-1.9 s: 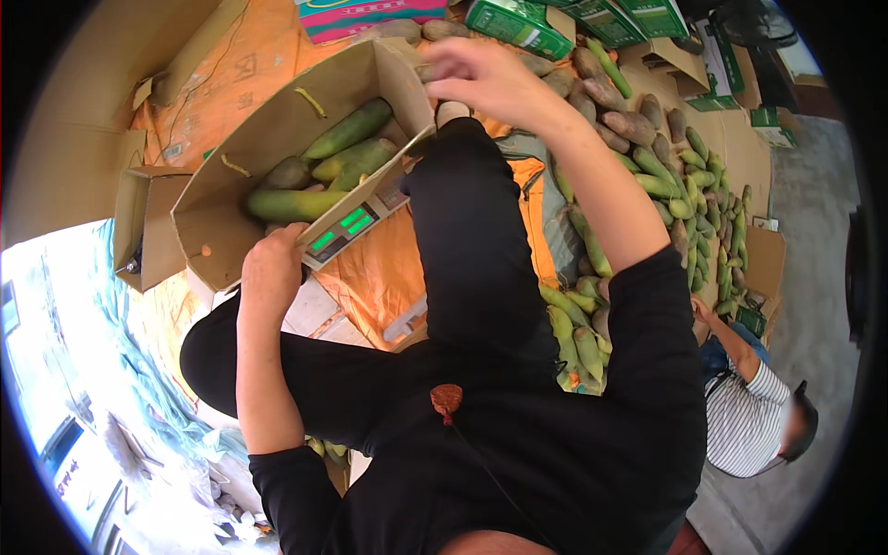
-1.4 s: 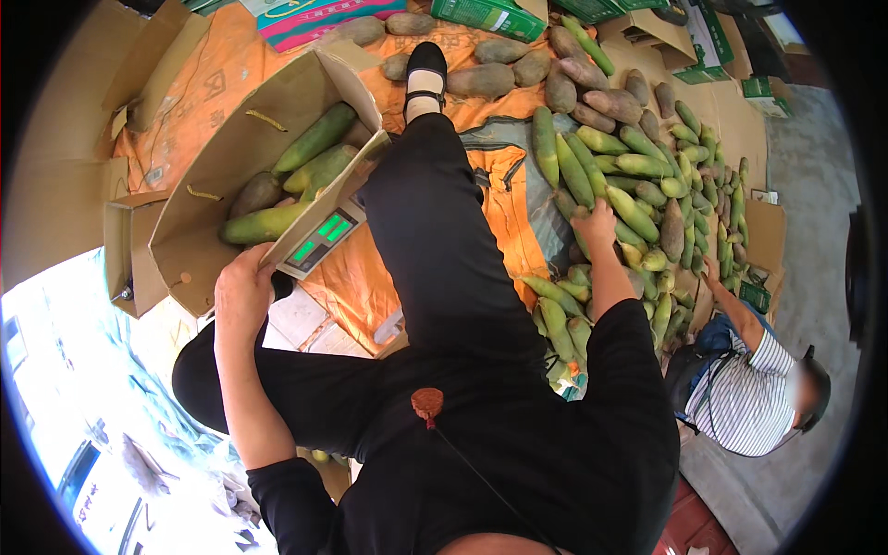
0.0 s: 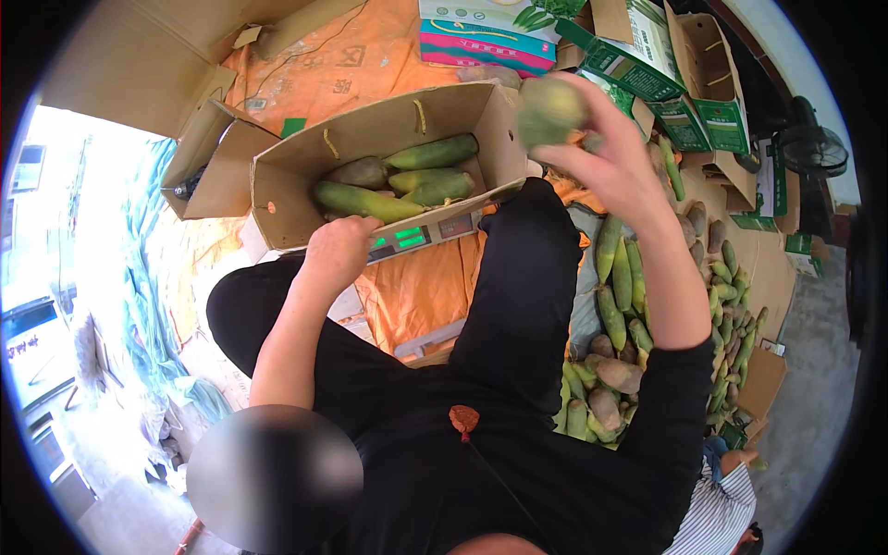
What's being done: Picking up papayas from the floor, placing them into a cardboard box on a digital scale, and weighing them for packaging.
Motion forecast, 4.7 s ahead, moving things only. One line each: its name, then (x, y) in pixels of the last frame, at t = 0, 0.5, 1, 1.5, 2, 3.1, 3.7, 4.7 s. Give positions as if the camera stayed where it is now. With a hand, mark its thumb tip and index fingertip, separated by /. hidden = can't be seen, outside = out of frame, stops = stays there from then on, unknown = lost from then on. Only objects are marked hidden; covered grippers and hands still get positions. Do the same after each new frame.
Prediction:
cardboard box with rope handles: (388, 166) (382, 171) (398, 162) (397, 163) (401, 159) (392, 166) (372, 184) (385, 178)
green papaya: (549, 111) (352, 164) stops
green papaya: (570, 372) (570, 372) (570, 372) (570, 372) (561, 365) (613, 263) (408, 108) (412, 161)
left hand: (369, 240)/(375, 230) (367, 241)/(375, 227) (367, 239)/(372, 222) (367, 246)/(371, 218) (366, 244)/(365, 214) (369, 246)/(374, 224) (368, 243)/(372, 224) (360, 227)/(353, 204)
right hand: (544, 153)/(550, 86) (402, 124)/(392, 89) (588, 264)/(592, 253) (580, 365)/(592, 341) (557, 385)/(568, 355) (620, 265)/(632, 247) (436, 134)/(424, 92) (561, 374)/(569, 362)

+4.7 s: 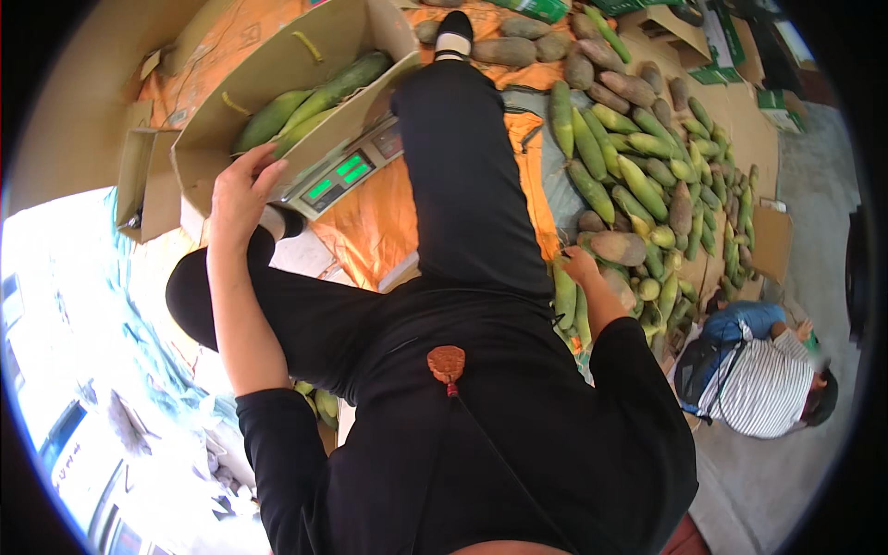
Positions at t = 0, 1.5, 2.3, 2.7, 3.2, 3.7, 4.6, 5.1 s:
cardboard box with rope handles: (291, 111) (302, 79) (278, 104) (272, 108) (202, 125) (130, 312) (271, 384) (264, 383)
left hand: (281, 164)/(271, 148) (254, 146)/(241, 131) (214, 178)/(210, 180) (214, 184)/(205, 199) (162, 191)/(156, 209) (164, 374)/(165, 372) (274, 422)/(276, 429) (259, 417)/(258, 426)
right hand: (560, 265)/(565, 251) (555, 220)/(558, 208) (396, 24)/(410, 13) (400, 25)/(415, 18) outside (178, 168)/(189, 155) (266, 323)/(272, 305) (238, 315)/(240, 302)

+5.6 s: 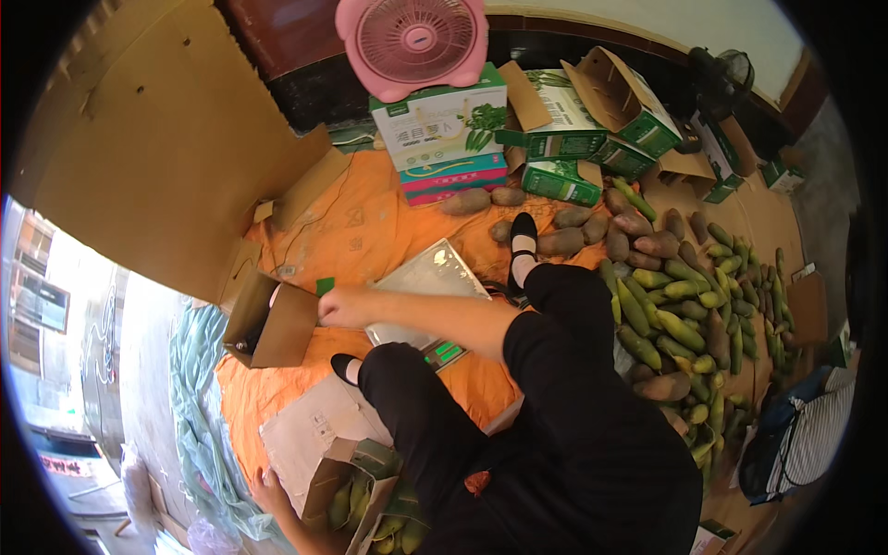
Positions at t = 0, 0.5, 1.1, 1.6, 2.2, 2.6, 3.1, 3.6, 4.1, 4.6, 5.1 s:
cardboard box with rope handles: (624, 100) (624, 100) (624, 100) (626, 103) (654, 136) (639, 139) (424, 211) (372, 274) (412, 269) (406, 285) (398, 287)
left hand: (272, 474)/(260, 471) (403, 322)/(396, 295) (397, 341)/(393, 326) (394, 348)/(392, 331) (403, 342)/(398, 328) (407, 339)/(400, 325) (324, 325)/(316, 318) (324, 330)/(319, 325) (437, 348)/(425, 316) (491, 344)/(456, 310) (485, 313)/(449, 290)
right hand: (325, 327)/(327, 325) (552, 196)/(552, 198) (622, 147)/(633, 144) (623, 134)/(640, 136) (661, 157)/(666, 152) (707, 187)/(700, 170) (538, 196)/(522, 191) (472, 266)/(463, 285) (435, 375)/(417, 371) (456, 379)/(446, 372) (480, 390)/(469, 380)

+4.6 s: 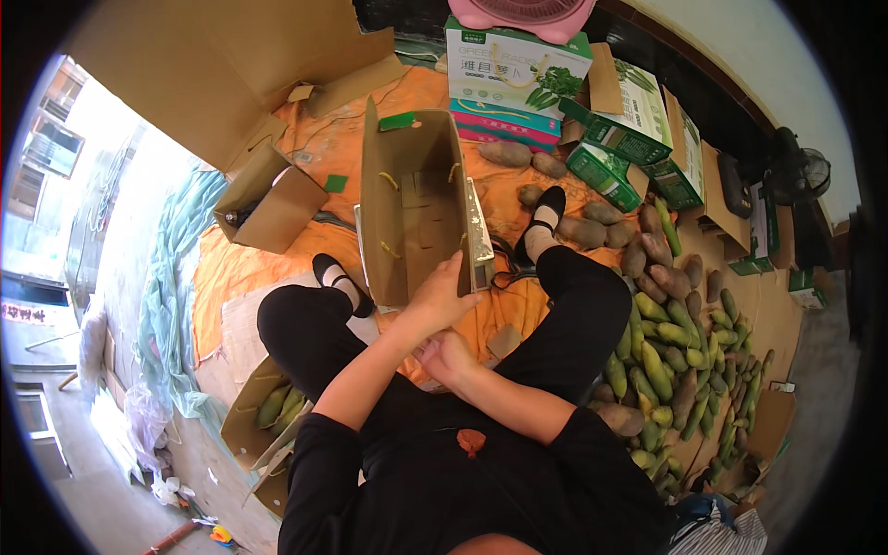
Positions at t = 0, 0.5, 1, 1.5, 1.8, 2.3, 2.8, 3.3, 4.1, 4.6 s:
cardboard box with rope handles: (413, 208) (407, 208) (404, 190) (403, 196) (411, 198) (406, 196) (413, 205) (406, 208) (408, 199) (418, 207)
green papaya: hidden hidden hidden (569, 438) (569, 438) (556, 444) (566, 435) (608, 278) hidden hidden
left hand: (476, 300)/(454, 251) (482, 266)/(455, 229) (380, 273)/(394, 256) (352, 270)/(365, 255) (363, 268)/(371, 252) (363, 271)/(371, 258) (371, 273)/(381, 258) stops
right hand: (428, 321)/(421, 310) (447, 341)/(440, 327) (510, 322)/(500, 313) (632, 305)/(631, 298) (573, 362)/(576, 357) (553, 434)/(565, 419) (559, 432)/(567, 414) (620, 292)/(639, 257) (421, 226)/(419, 223) (568, 223)/(565, 201)

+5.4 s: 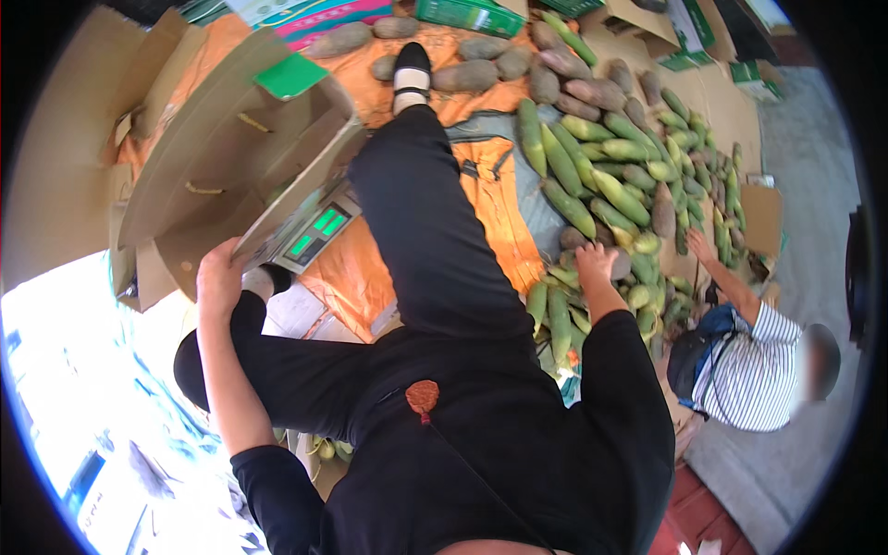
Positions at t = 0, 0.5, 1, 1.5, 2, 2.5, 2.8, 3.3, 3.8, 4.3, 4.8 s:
brown papaya: (602, 264) (593, 237) (197, 127) (227, 197) hidden hidden hidden hidden hidden hidden hidden
green papaya: (568, 207) (568, 207) (568, 207) (568, 207) (568, 207) (568, 207) (568, 207) (565, 202) (521, 104) (258, 149) (310, 147)
right hand: (579, 263)/(581, 254) (593, 222)/(613, 206) (327, 80)/(332, 7) (249, 216)/(247, 191) (364, 91)/(353, 69) (556, 256)/(550, 236) (567, 269)/(563, 258) (577, 240)/(579, 222) (557, 124)/(580, 79) (276, 107)/(283, 62) (525, 185)/(529, 175)

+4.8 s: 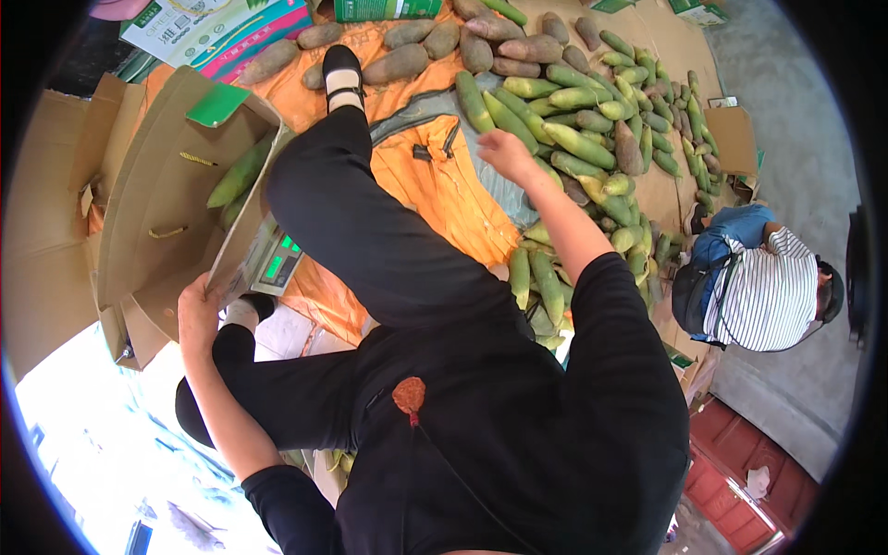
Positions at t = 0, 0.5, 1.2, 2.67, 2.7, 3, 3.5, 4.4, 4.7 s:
green papaya: (547, 286) (547, 295) (536, 277) (222, 208) stops
brown papaya: hidden (497, 275) (497, 275) (497, 275) (497, 275) (497, 275) (508, 276) (445, 89) (229, 141)
right hand: (476, 154)/(478, 145) (529, 264)/(540, 247) (525, 259)/(531, 237) (426, 128)/(427, 117) (449, 144)/(451, 136) (493, 252)/(496, 240) (485, 277)/(488, 270) (467, 116)/(485, 91) (246, 162)/(260, 103)

